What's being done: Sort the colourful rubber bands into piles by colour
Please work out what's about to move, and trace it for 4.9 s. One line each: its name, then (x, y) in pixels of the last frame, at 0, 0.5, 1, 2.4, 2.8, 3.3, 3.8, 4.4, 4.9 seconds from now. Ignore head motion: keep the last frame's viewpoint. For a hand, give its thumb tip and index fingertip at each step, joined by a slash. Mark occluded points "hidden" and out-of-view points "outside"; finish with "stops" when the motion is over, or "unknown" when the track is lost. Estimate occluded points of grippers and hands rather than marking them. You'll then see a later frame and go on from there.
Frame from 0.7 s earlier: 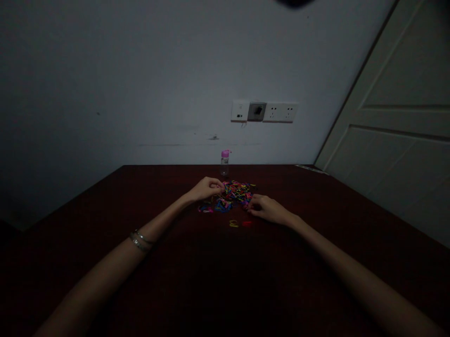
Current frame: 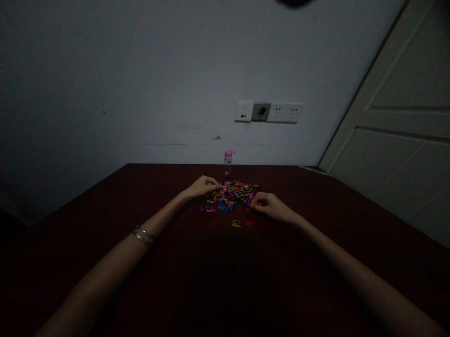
black rubber band: hidden hidden (241, 205) (220, 225) stops
left hand: (219, 187)/(220, 189) (243, 211)/(244, 209) (242, 206)/(242, 209) (222, 194)/(223, 195) (214, 191)/(215, 191) (213, 191)/(214, 191) (212, 192)/(214, 192) (197, 208)/(200, 207) (200, 209)/(203, 206)

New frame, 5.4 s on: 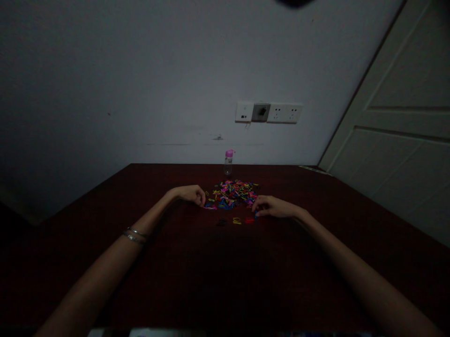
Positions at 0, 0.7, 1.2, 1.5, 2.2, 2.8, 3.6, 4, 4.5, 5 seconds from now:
blue rubber band: (257, 215) (261, 206) (263, 205) (266, 206) (272, 206) (271, 206) hidden hidden hidden hidden
light pink rubber band: hidden (206, 199) (233, 204) (242, 209) (262, 219) stops
bright red rubber band: hidden hidden hidden hidden hidden hidden hidden hidden (257, 209) (250, 219)
left hand: (201, 207)/(203, 207) (199, 198)/(203, 200) (231, 203)/(230, 204) (238, 209)/(240, 212) (258, 220)/(259, 221) (237, 195)/(236, 198) (209, 187)/(209, 189) (202, 187)/(203, 188) (205, 195)/(205, 196) (208, 209)/(210, 207)
right hand: (256, 215)/(253, 213) (262, 206)/(262, 206) (266, 207)/(259, 202) (258, 220)/(255, 218) (274, 206)/(275, 208) (273, 206)/(275, 207) (273, 203)/(271, 202) (269, 201)/(267, 201) (259, 207)/(259, 209) (252, 216)/(252, 216)

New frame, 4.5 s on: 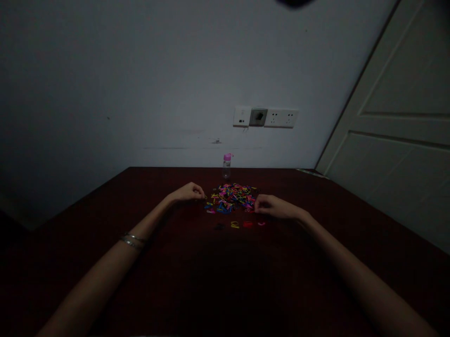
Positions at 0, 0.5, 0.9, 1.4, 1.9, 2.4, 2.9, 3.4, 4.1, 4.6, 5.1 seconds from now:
bright red rubber band: (255, 212) (248, 222) stops
magenta rubber band: (211, 212) (211, 212) (211, 210) (212, 209) (228, 208) (261, 224) stops
left hand: (203, 198)/(203, 199) (206, 212)/(208, 210) (204, 209)/(207, 210) (204, 207)/(208, 209) (221, 208)/(224, 210) (254, 222)/(257, 224) (252, 230)/(254, 229) (252, 227)/(255, 230) (257, 217)/(258, 216) (239, 202)/(239, 203) (217, 197)/(218, 199)
right hand: (257, 210)/(257, 212) (250, 220)/(250, 219) (254, 212)/(253, 213) (258, 209)/(256, 211) (261, 205)/(259, 206) (265, 204)/(262, 204) (265, 203)/(263, 205) (265, 203)/(262, 205) (265, 208)/(263, 208) (270, 211)/(270, 213) (262, 204)/(263, 204)

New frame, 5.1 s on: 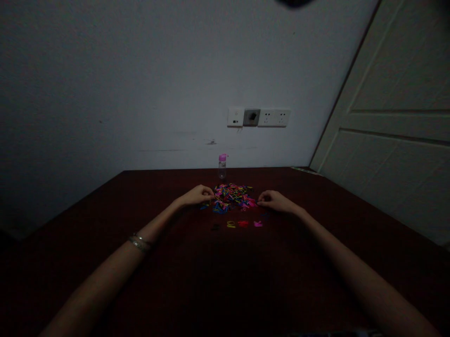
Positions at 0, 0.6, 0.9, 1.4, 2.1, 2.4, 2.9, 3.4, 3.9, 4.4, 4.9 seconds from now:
blue rubber band: hidden hidden hidden hidden hidden hidden hidden (214, 210) (226, 208) (263, 215) (264, 215)
left hand: (214, 198)/(214, 200) (206, 198)/(207, 199) (204, 198)/(205, 200) (210, 210)/(212, 209) (212, 211)/(213, 213) (211, 210)/(212, 212) (211, 211)/(212, 213) (212, 211)/(214, 212) (225, 208)/(227, 208) (259, 216)/(262, 217) (226, 198)/(225, 198)
right hand: (259, 203)/(260, 203) (261, 203)/(260, 204) (260, 203)/(260, 203) (270, 213)/(267, 215) (269, 205)/(267, 208) (269, 205)/(266, 207) (269, 206)/(266, 208) (267, 205)/(264, 208) (262, 201)/(260, 203) (266, 198)/(262, 199) (252, 205)/(248, 205)

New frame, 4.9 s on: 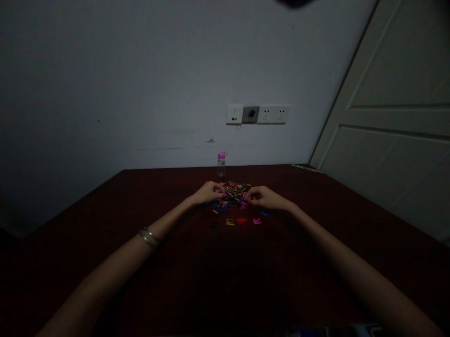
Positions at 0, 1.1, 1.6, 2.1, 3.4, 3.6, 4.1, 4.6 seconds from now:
yellow rubber band: (215, 212) (221, 213) (227, 221) stops
left hand: (225, 196)/(224, 196) (204, 199)/(206, 200) (202, 204)/(204, 205) (201, 199)/(203, 201) (214, 196)/(214, 199) (207, 191)/(207, 195) (203, 189)/(203, 193) (202, 190)/(203, 194)
right hand: (251, 202)/(247, 203) (228, 212)/(219, 211) (235, 213)/(226, 212) (242, 203)/(236, 202) (245, 207)/(244, 207) (245, 206)/(244, 207) (246, 206)/(245, 208) (245, 200)/(246, 202)

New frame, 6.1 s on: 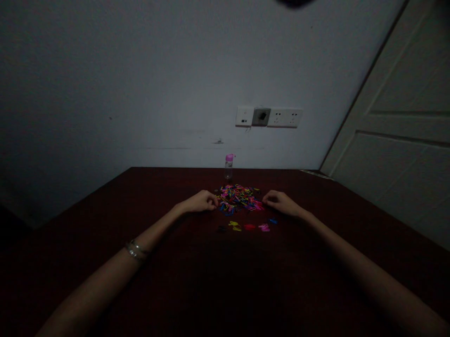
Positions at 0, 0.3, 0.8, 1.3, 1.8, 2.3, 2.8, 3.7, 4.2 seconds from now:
blue rubber band: hidden (229, 213) (230, 213) (240, 211) (273, 220) stops
left hand: (215, 209)/(218, 209) (223, 216)/(226, 213) (224, 214)/(226, 216) (235, 210)/(237, 213) (270, 217)/(271, 219) (239, 188)/(235, 196) (216, 187)/(214, 194) (209, 184)/(209, 191) (209, 185)/(209, 192)

